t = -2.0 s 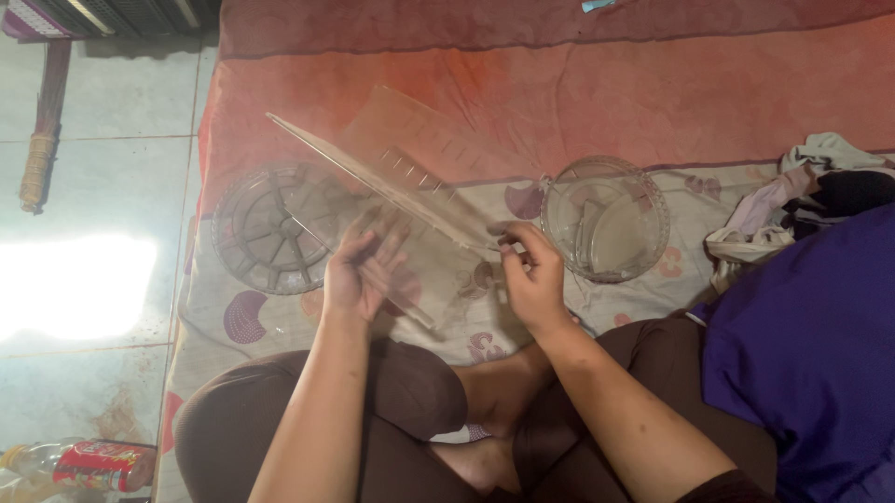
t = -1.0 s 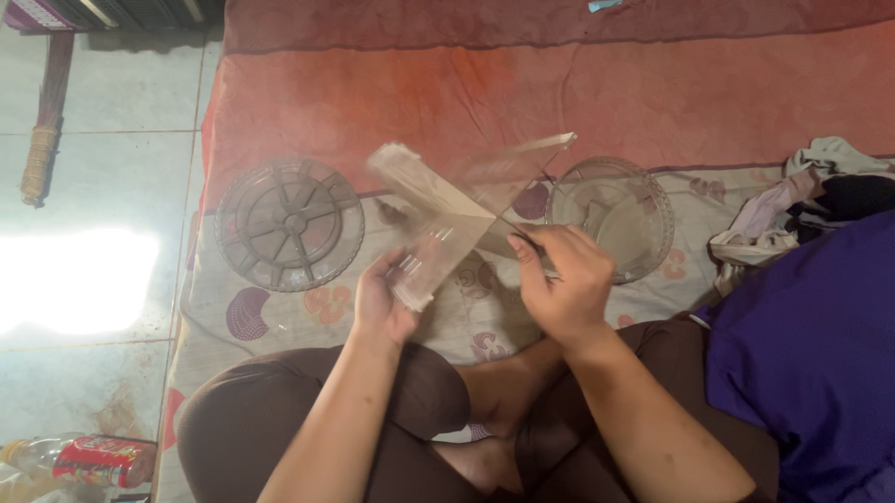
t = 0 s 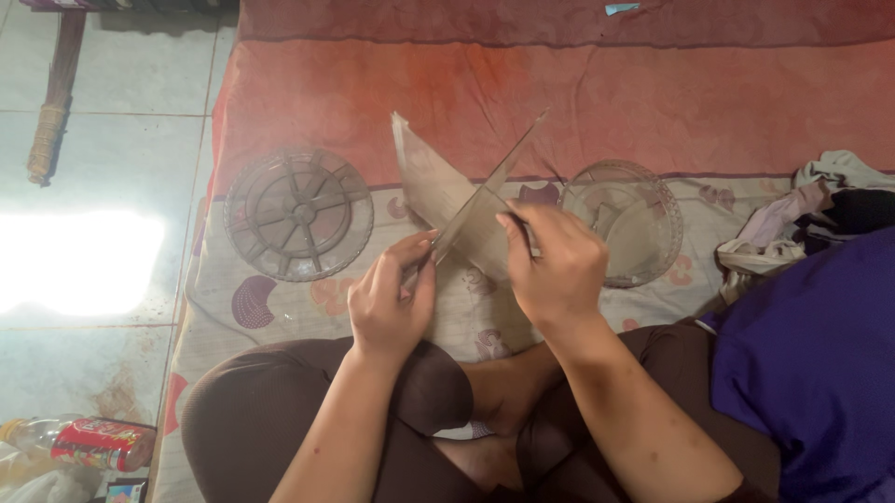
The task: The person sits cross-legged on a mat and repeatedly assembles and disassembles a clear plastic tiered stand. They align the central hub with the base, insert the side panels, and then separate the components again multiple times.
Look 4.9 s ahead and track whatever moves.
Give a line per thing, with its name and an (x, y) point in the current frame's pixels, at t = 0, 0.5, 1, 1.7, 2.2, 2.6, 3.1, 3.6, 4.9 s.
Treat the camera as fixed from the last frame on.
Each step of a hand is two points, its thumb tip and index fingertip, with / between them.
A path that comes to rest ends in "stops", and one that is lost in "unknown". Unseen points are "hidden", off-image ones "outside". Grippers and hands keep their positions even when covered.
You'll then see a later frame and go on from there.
left hand: (430, 256)/(421, 247) (409, 252)/(422, 232) (254, 265)/(263, 261) (444, 262)/(431, 211) (436, 261)/(454, 212) (423, 276)/(417, 244) (414, 262)/(410, 236) (372, 301)/(375, 282) (406, 293)/(377, 287)
right hand: (503, 216)/(509, 204) (522, 223)/(525, 196) (563, 225)/(552, 179) (519, 258)/(512, 190) (508, 280)/(512, 259) (496, 281)/(492, 265) (495, 277)/(499, 266) (495, 281)/(500, 259) (475, 294)/(487, 294)

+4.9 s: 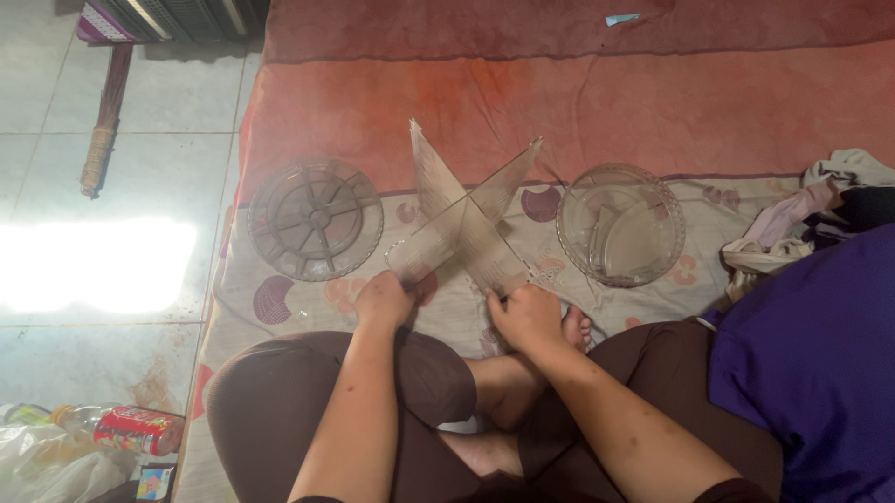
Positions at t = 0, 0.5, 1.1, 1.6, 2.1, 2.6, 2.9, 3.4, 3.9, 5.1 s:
clear plastic crossed panels: (464, 221) (464, 220) (465, 218) (465, 221) (462, 225) (460, 240) (492, 288) stops
round clear spoked tray: (316, 219) (316, 219) (316, 219) (318, 222) (318, 220) (231, 157) (312, 159) (459, 216) (479, 209) (563, 188)
left hand: (421, 293)/(393, 288) (408, 291)/(389, 288) (348, 250)/(341, 243) (325, 269)/(333, 280) (325, 265)/(327, 266) (231, 255)/(230, 241) (276, 280)/(278, 255) (401, 294)/(402, 276) (428, 306)/(410, 270) (441, 297)/(454, 254)
right hand: (487, 293)/(499, 294) (488, 296)/(506, 307) (490, 309)/(504, 300) (490, 322)/(508, 308) (490, 329)/(504, 307) (499, 336)/(503, 307) (543, 263)/(539, 260) (578, 253)/(553, 254) (569, 263)/(559, 241) (579, 288)/(594, 222)

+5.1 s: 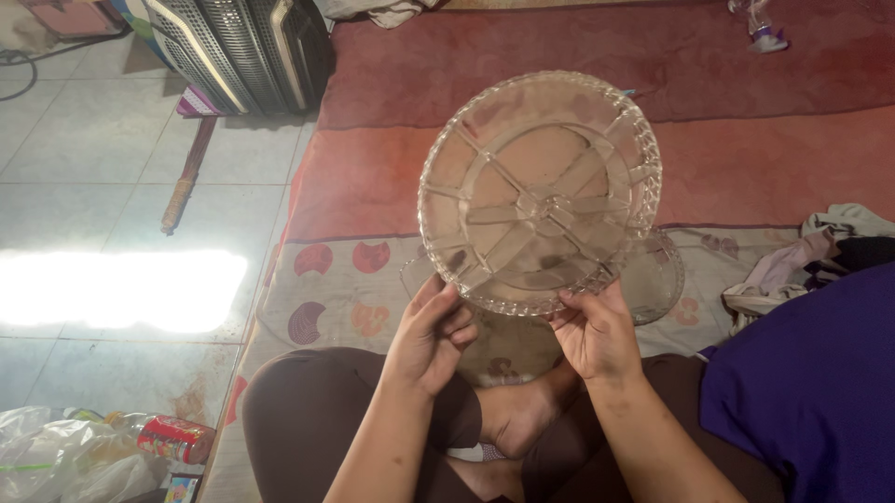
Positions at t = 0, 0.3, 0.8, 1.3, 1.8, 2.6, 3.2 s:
clear plastic crossed panels: (489, 258) (489, 258) (489, 258) (441, 230) (445, 236) (467, 243) (467, 243)
round clear spoked tray: (540, 196) (545, 189) (542, 190) (492, 204) (485, 217) (481, 221) (470, 227)
left hand: (448, 290)/(461, 259) (394, 263)/(467, 256) (364, 277)/(349, 258) (410, 287)/(392, 268) (416, 286)/(392, 282) (421, 316)/(396, 314) (479, 312)/(468, 292)
right hand: (566, 293)/(580, 239) (569, 292)/(586, 239) (568, 285)/(585, 240) (527, 291)/(546, 254) (524, 295)/(540, 258) (510, 313)/(528, 276) (516, 301)/(523, 304)

